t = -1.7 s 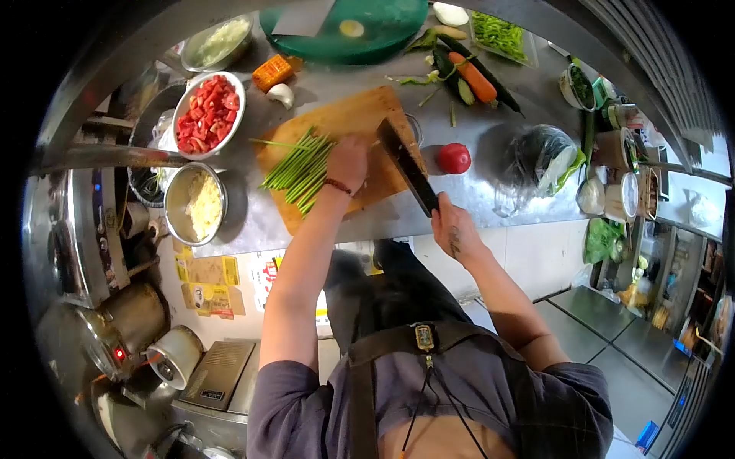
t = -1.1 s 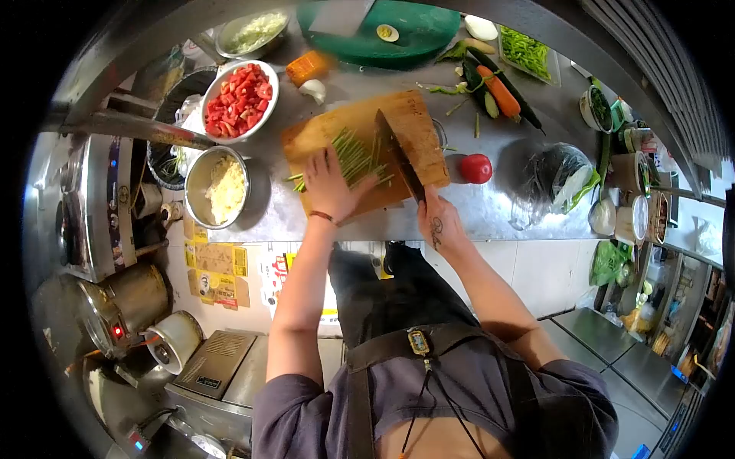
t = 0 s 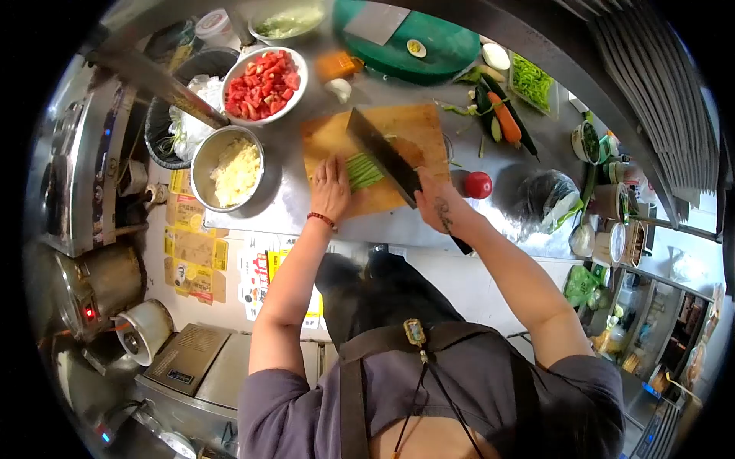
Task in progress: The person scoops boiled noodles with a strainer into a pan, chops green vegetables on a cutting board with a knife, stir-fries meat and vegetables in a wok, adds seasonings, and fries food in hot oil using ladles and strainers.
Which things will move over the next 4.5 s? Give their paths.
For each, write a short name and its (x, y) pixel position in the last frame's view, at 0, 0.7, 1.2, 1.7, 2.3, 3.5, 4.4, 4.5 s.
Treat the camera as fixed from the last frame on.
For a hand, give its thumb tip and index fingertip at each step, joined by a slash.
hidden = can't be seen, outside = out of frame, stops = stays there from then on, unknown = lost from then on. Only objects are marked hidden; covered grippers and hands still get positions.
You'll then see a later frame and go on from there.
black-bladed cleaver: (388, 161) (373, 179) (450, 187) (443, 202) (427, 198) (408, 156) (46, 194) hidden
bunch of green vegetable stalks: (361, 172) (374, 160) (370, 165) (370, 165) (371, 179) (407, 132) (76, 143) (47, 164)
left hand: (359, 183)/(343, 155) (351, 193)/(340, 166) (362, 123)/(357, 121) (150, 148)/(138, 144) (390, 144)/(399, 142) (413, 151)/(421, 121) unknown
right hand: (415, 196)/(415, 183) (396, 210)/(399, 193) (454, 219)/(456, 213) (438, 226)/(440, 231) (425, 231)/(433, 231) (390, 177)/(395, 174) (51, 220)/(52, 208) unknown

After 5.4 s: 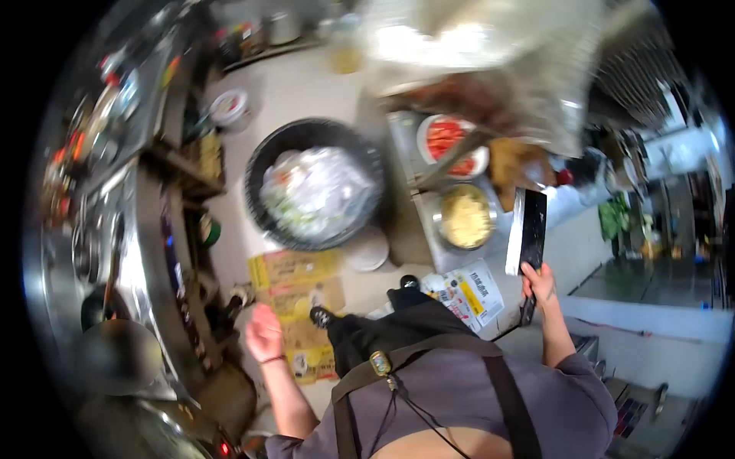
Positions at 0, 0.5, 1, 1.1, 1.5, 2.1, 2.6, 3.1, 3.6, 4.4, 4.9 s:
black-bladed cleaver: (528, 239) (534, 181) hidden hidden hidden hidden hidden hidden hidden hidden hidden
long wok ladle with wooden grip: (111, 281) (111, 281) (111, 281) (114, 291) (111, 291) (111, 288) (104, 278) (106, 269) (102, 264) (97, 266) (95, 254)
left hand: (244, 324)/(250, 310) (301, 348)/(313, 338) (271, 419)/(274, 410) (277, 457)/(279, 447) (293, 447)/(295, 438) (303, 414)/(304, 404) (297, 378)/(296, 367) (229, 382)/(234, 375) (222, 323)/(227, 315) (229, 294)/(233, 287) (218, 299)/(223, 294)
right hand: (521, 266)/(525, 273) (524, 195)/(525, 194) (117, 296)/(110, 300) (114, 289)/(109, 285) (100, 296)/(100, 293) (98, 281)/(98, 278) (89, 261)/(89, 261) (92, 250)/(96, 246) (85, 217)/(86, 221) (82, 209)/(83, 211) (79, 204)/(84, 208)

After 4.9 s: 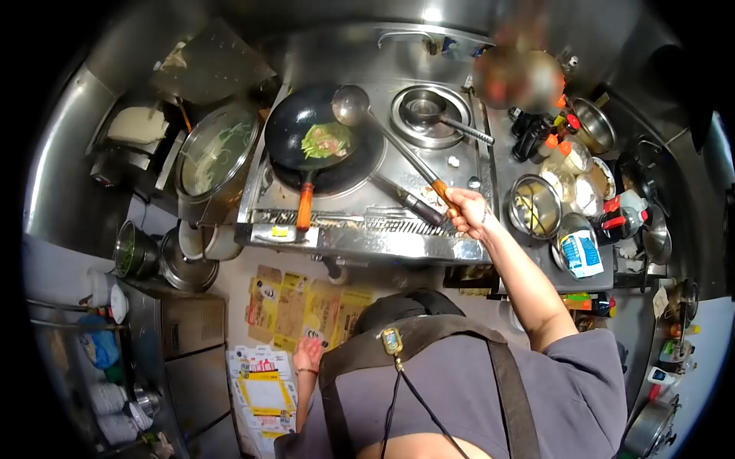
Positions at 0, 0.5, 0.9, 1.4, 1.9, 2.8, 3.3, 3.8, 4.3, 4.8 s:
long wok ladle with wooden grip: (402, 149) (451, 122) (442, 114) (374, 143) (463, 122) (547, 201) (523, 184) (527, 197) (532, 199) (541, 198)
small metal seasoning spoon: hidden hidden hidden hidden (594, 203) (604, 194) (569, 197) (602, 194) (597, 197) (602, 179)
left hand: (300, 340)/(307, 338) (306, 327)/(313, 327) (318, 310)/(327, 310) (395, 214)/(411, 211) (506, 201)/(500, 195) (547, 237)/(546, 233) (534, 233)/(531, 227) (541, 235)/(538, 230) (548, 234)/(549, 231) (558, 233)/(559, 229)
right hand: (449, 192)/(442, 194) (463, 150)/(462, 157) (490, 147)/(477, 154) (413, 195)/(414, 187) (583, 206)/(588, 212) (606, 213)/(601, 215) (577, 205)/(575, 207) (604, 208)/(601, 212) (601, 212)/(596, 216) (603, 186)/(601, 188)

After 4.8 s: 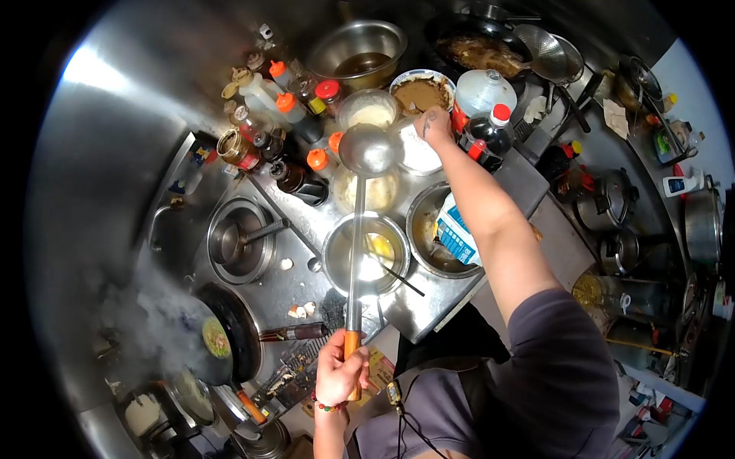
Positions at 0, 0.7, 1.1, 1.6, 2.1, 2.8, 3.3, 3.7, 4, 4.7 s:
long wok ladle with wooden grip: (357, 247) (357, 250) (240, 341) (243, 345) (243, 351) (238, 271) (235, 327) (239, 345) stops
left hand: (364, 351)/(363, 340) (357, 378)/(363, 364) (278, 415)/(272, 398) outside (299, 455)/(301, 449) (308, 455)/(310, 450) outside/(316, 455) outside outside (260, 431)/(263, 430)
right hand: (422, 117)/(424, 119) (427, 195)/(435, 182) (277, 416)/(278, 414) (265, 387)/(256, 380) (267, 393)/(254, 387) (255, 330)/(254, 328) (263, 377)/(252, 367) (249, 454)/(244, 451) outside (245, 414)/(245, 412)

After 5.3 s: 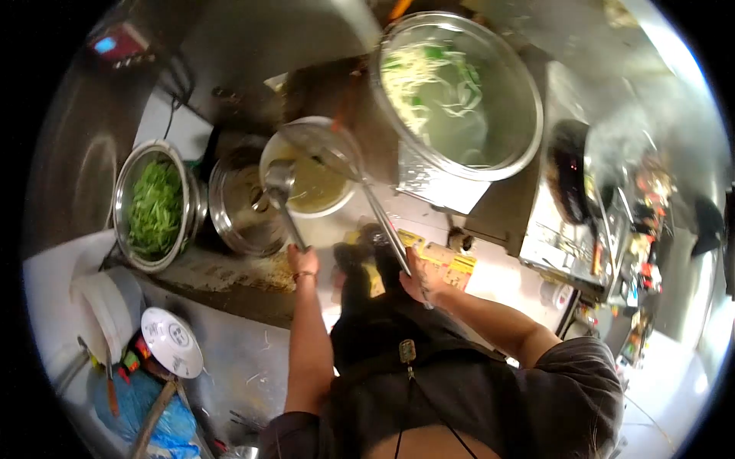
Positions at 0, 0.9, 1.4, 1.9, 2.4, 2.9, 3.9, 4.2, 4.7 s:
long-handled steel dipper: (285, 204) (333, 201) (343, 195) (348, 190) (352, 189) (350, 195) (350, 209) (321, 219) (278, 218)
large mesh strainer with steel handle: (345, 166) (512, 147) (490, 107) (486, 102) (509, 109) (484, 93) (525, 113) (531, 162) (507, 215)
white noodles with leafy greens: (418, 78) (418, 78) (430, 70) (447, 75) (462, 87) (447, 79) (475, 77) (480, 115) (479, 147)
left hand: (311, 247)/(303, 246) (340, 266)/(335, 269) (343, 256)/(335, 257) (347, 259)/(342, 263) (349, 253)/(343, 256) (352, 257)/(333, 255) (348, 260)/(344, 262) (329, 273)/(322, 273) (282, 281)/(272, 276)
right hand: (407, 274)/(410, 255) (508, 168)/(516, 172) (526, 143)/(509, 138) (502, 156)/(498, 156) (540, 158)/(532, 155) (502, 166)/(492, 162) (534, 245)/(526, 231) (538, 274)/(529, 266) (503, 323)/(497, 318)

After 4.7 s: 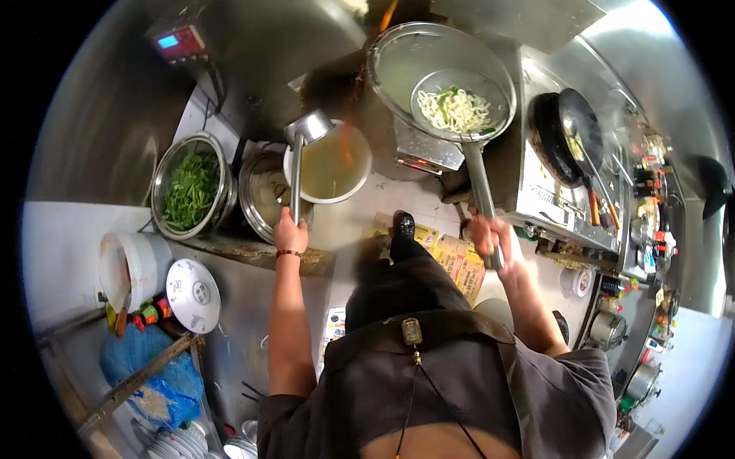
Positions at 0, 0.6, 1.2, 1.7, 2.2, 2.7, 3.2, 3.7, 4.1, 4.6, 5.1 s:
long-handled steel dipper: (300, 156) (246, 202) (278, 197) (276, 194) (275, 189) (256, 188) (269, 184) (288, 199) (295, 196) (207, 305) (192, 327)
large mesh strainer with steel handle: (463, 124) (331, 167) (332, 165) (342, 154) (338, 164) (337, 153) (338, 167) (332, 158) (312, 152) (326, 172) (338, 179)
white noodles with leafy greens: (455, 110) (322, 159) (323, 155) (325, 134) (322, 154) (307, 140) (320, 161) (305, 155) (289, 177) (180, 270) (202, 292)
left hand: (301, 220)/(293, 216) (289, 266)/(286, 265) (322, 252)/(319, 251) (318, 251)/(314, 251) (313, 252)/(308, 250) (300, 258)/(294, 254) (300, 248)/(280, 236) (317, 229)/(317, 230) (316, 232)/(320, 228) (271, 387)/(265, 363) (259, 380)/(237, 378)
right hand: (489, 222)/(482, 217) (367, 212)/(369, 215) (356, 200)/(363, 202) (410, 226)/(409, 220) (401, 229)/(409, 228) (420, 251)/(417, 247) (392, 230)/(398, 231) (406, 236)/(411, 231) (416, 241)/(420, 225) (358, 192)/(359, 193) (386, 215)/(385, 208)

